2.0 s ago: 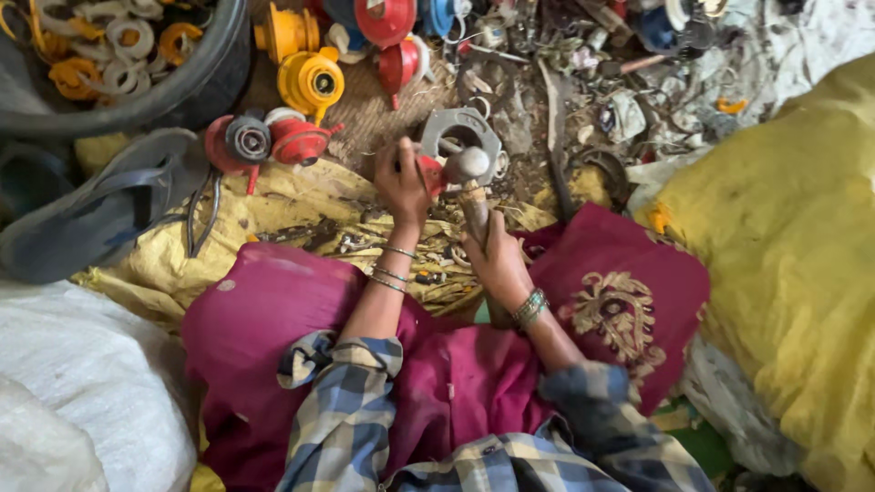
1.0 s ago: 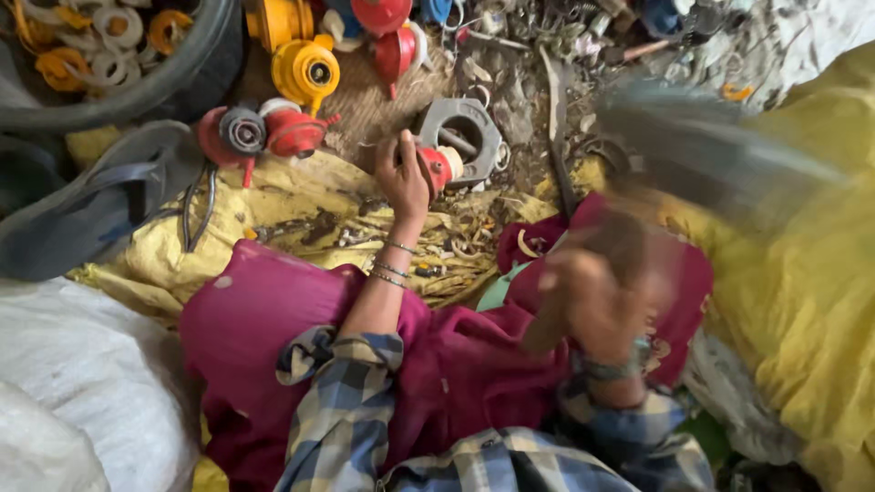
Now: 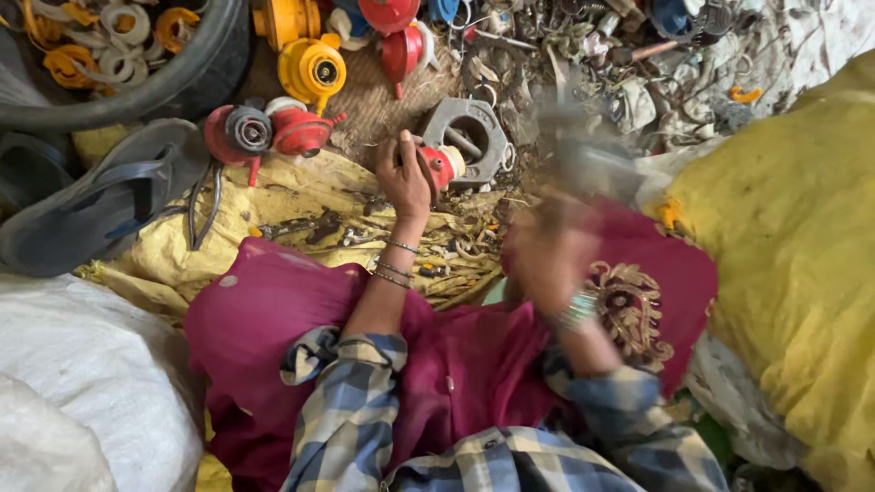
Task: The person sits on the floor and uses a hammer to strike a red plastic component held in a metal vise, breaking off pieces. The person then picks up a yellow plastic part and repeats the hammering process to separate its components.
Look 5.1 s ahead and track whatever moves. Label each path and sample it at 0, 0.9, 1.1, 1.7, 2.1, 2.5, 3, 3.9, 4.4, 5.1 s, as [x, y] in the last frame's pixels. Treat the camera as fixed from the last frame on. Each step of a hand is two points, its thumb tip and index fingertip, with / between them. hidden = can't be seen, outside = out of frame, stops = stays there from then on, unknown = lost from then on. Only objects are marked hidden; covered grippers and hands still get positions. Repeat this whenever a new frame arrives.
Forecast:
hammer with wooden handle: [563, 205] [497, 204] [568, 204] [525, 194] [703, 226] [560, 190] [484, 218] [486, 244] [621, 215] [610, 214]
red gas regulator: [435, 167] [431, 163] [431, 166] [427, 163] [429, 164] [426, 163] [428, 158] [415, 154] [425, 160] [422, 159]
white plastic collar piece: [454, 161] [450, 159] [450, 161] [446, 157] [447, 157] [447, 157] [443, 151] [435, 142] [445, 152] [468, 171]
left hand: [405, 135]/[415, 147] [403, 132]/[414, 137] [400, 133]/[413, 143] [393, 127]/[407, 135] [396, 132]/[411, 141] [393, 131]/[408, 140] [395, 129]/[409, 137] [377, 130]/[398, 136] [394, 136]/[407, 137] [391, 132]/[404, 137]
right hand: [525, 218]/[546, 200] [488, 230]/[505, 213] [538, 218]/[551, 197] [517, 219]/[528, 206] [591, 223]/[613, 190] [540, 216]/[555, 198] [476, 236]/[495, 221] [481, 257]/[490, 244] [550, 229]/[574, 208] [561, 220]/[594, 193]

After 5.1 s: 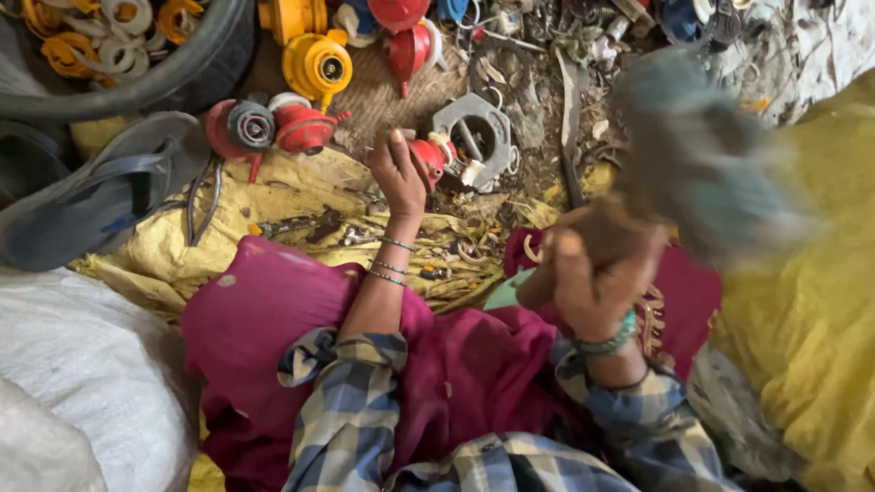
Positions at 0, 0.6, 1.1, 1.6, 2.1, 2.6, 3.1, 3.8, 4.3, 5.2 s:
hammer with wooden handle: [622, 225] [522, 228] stops
red gas regulator: [425, 160] [419, 161] [418, 161] [421, 146] [448, 165] [444, 180] [403, 163] [413, 150] [359, 132] [357, 129]
white plastic collar piece: [472, 174] [472, 174] [480, 183] [489, 193] hidden hidden hidden hidden hidden hidden
metal coil spring: hidden hidden hidden hidden hidden hidden [428, 162] [430, 139] [372, 110] [367, 105]
left hand: [395, 133]/[408, 138] [364, 122]/[404, 135] [351, 124]/[396, 133] [355, 117]/[395, 126] [389, 111]/[442, 133] [389, 121]/[443, 151] [335, 115]/[392, 129] [349, 128]/[384, 131] [287, 145]/[320, 130] [286, 147]/[312, 130]
right hand: [569, 228]/[603, 201] [511, 227]/[534, 223] [480, 197]/[465, 163] [497, 198]/[482, 167] [475, 199]/[493, 131] [466, 202]/[480, 161] [510, 170]/[510, 159] [492, 93]/[491, 64] [429, 126]/[413, 109] [424, 140]/[418, 131]

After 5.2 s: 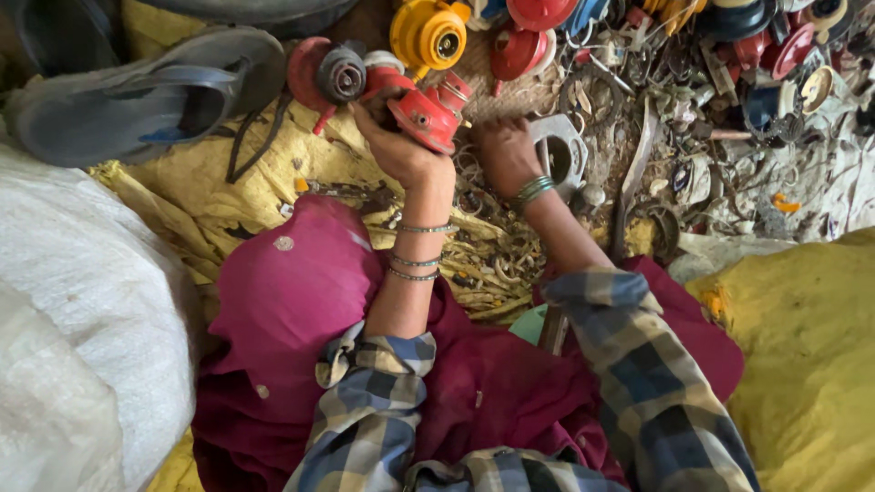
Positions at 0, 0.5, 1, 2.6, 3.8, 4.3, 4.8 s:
red gas regulator: [429, 115] [430, 111] [433, 108] [429, 111] [442, 116] [513, 162] hidden
metal coil spring: [448, 94] [451, 90] [453, 84] [451, 89] [471, 103] [537, 161] hidden
left hand: [349, 108]/[385, 101] [353, 105]/[384, 96] [351, 104]/[390, 94] [349, 106]/[382, 99] [360, 90]/[410, 86] [474, 100]/[502, 121] [565, 197]/[537, 193]
right hand: [479, 143]/[476, 132] [488, 144]/[488, 145] [496, 176]/[496, 164] [520, 223]/[525, 212] [520, 253]/[518, 251] [638, 208]/[669, 185] [626, 237]/[641, 221]

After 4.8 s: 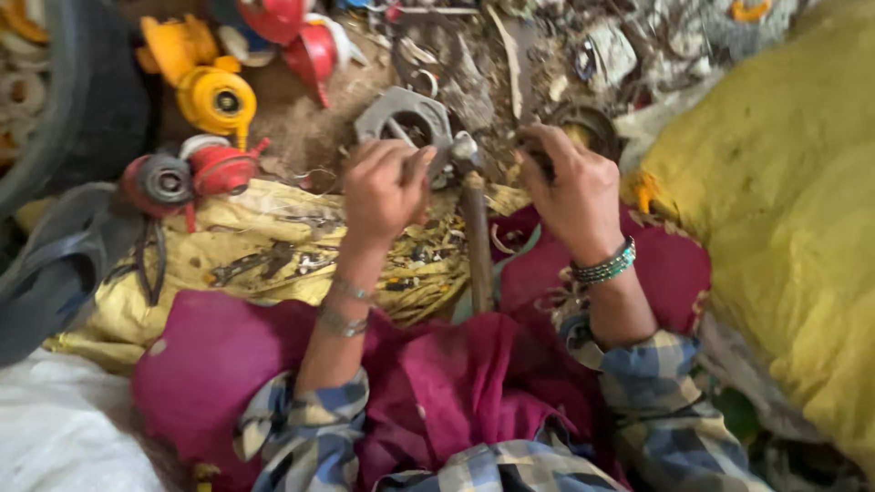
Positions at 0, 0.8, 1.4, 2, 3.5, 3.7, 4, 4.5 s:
red gas regulator: hidden hidden [349, 163] [309, 143] [307, 115] [316, 115] [324, 102] [361, 118]
metal coil spring: hidden hidden [388, 138] [395, 119] hidden hidden hidden hidden
left hand: [430, 153]/[412, 160] [430, 154]/[416, 157] [278, 111]/[325, 130] [224, 127]/[263, 113] [249, 135]/[263, 110] [254, 124]/[275, 104] [268, 105]/[287, 86] [304, 124]/[336, 103]
right hand: [521, 157]/[526, 133] [489, 165]/[495, 144] [456, 188]/[460, 152] [411, 157]/[400, 107] [320, 57]/[319, 57] outside [390, 129]/[353, 88] [455, 175]/[460, 139]

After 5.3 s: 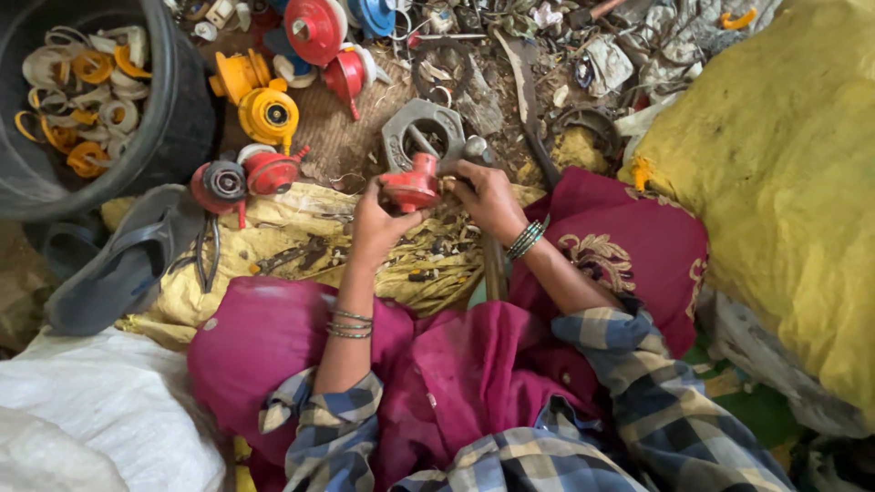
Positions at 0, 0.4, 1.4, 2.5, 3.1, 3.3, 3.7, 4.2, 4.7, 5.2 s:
hammer with wooden handle: [489, 225] [494, 216] [494, 199] [494, 164] [521, 165] [556, 165] [543, 164] [483, 198] [504, 209] [520, 225]
red gas regulator: [410, 184] [389, 166] [402, 165] [419, 156] [413, 156] [414, 156] [416, 157] [414, 160] [404, 166] [393, 166]
left hand: [425, 210]/[400, 175] [414, 187]/[371, 162] [417, 187]/[383, 155] [432, 176]/[401, 159] [425, 175]/[395, 154] [427, 177]/[397, 160] [423, 178]/[400, 160] [421, 180]/[396, 154] [418, 188]/[388, 146] [419, 203]/[407, 154]
right hand: [450, 185]/[443, 167] [493, 206]/[509, 197] [485, 206]/[492, 188] [493, 187]/[511, 144] [526, 183]/[543, 137] [531, 190]/[563, 131] [552, 161]/[550, 147] [486, 198]/[493, 183] [504, 191]/[506, 192] [518, 190]/[511, 203]

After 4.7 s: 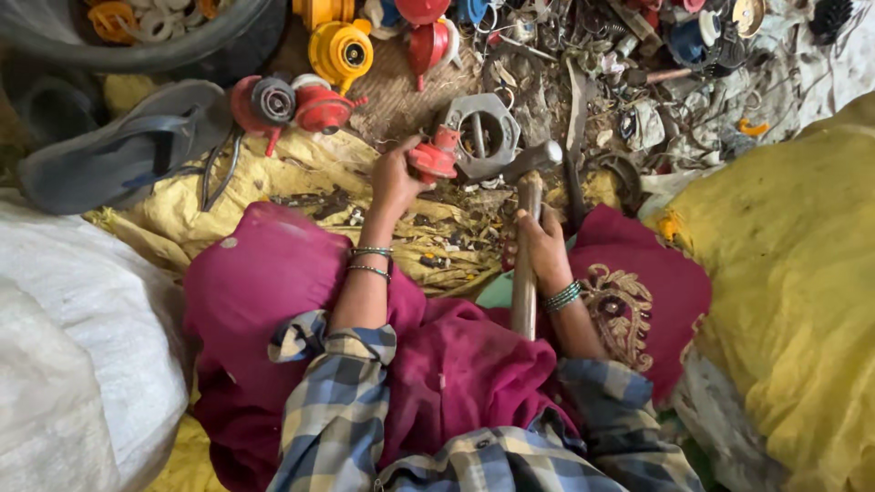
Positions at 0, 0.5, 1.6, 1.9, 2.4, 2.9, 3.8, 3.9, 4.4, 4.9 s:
hammer with wooden handle: [528, 225] [524, 248] [509, 253] [508, 252] [512, 251] [510, 251] [567, 212] [516, 211] [625, 203] [760, 234]
red gas regulator: [433, 157] [437, 153] [440, 150] [440, 156] [436, 174] [452, 159] [468, 160] stops
left hand: [439, 182]/[425, 133] [451, 196]/[452, 147] [456, 163]/[446, 132] [453, 160]/[439, 115] [447, 163]/[413, 153] [433, 135]/[425, 152] [444, 136]/[441, 147] stops
right hand: [523, 211]/[522, 212] [527, 214]/[516, 224] [515, 225]/[509, 229] [513, 225]/[507, 230] [517, 225]/[513, 230] [515, 225]/[510, 231] [528, 225]/[571, 198] [505, 230]/[530, 201] [565, 212]/[578, 210] [624, 238]/[641, 229]

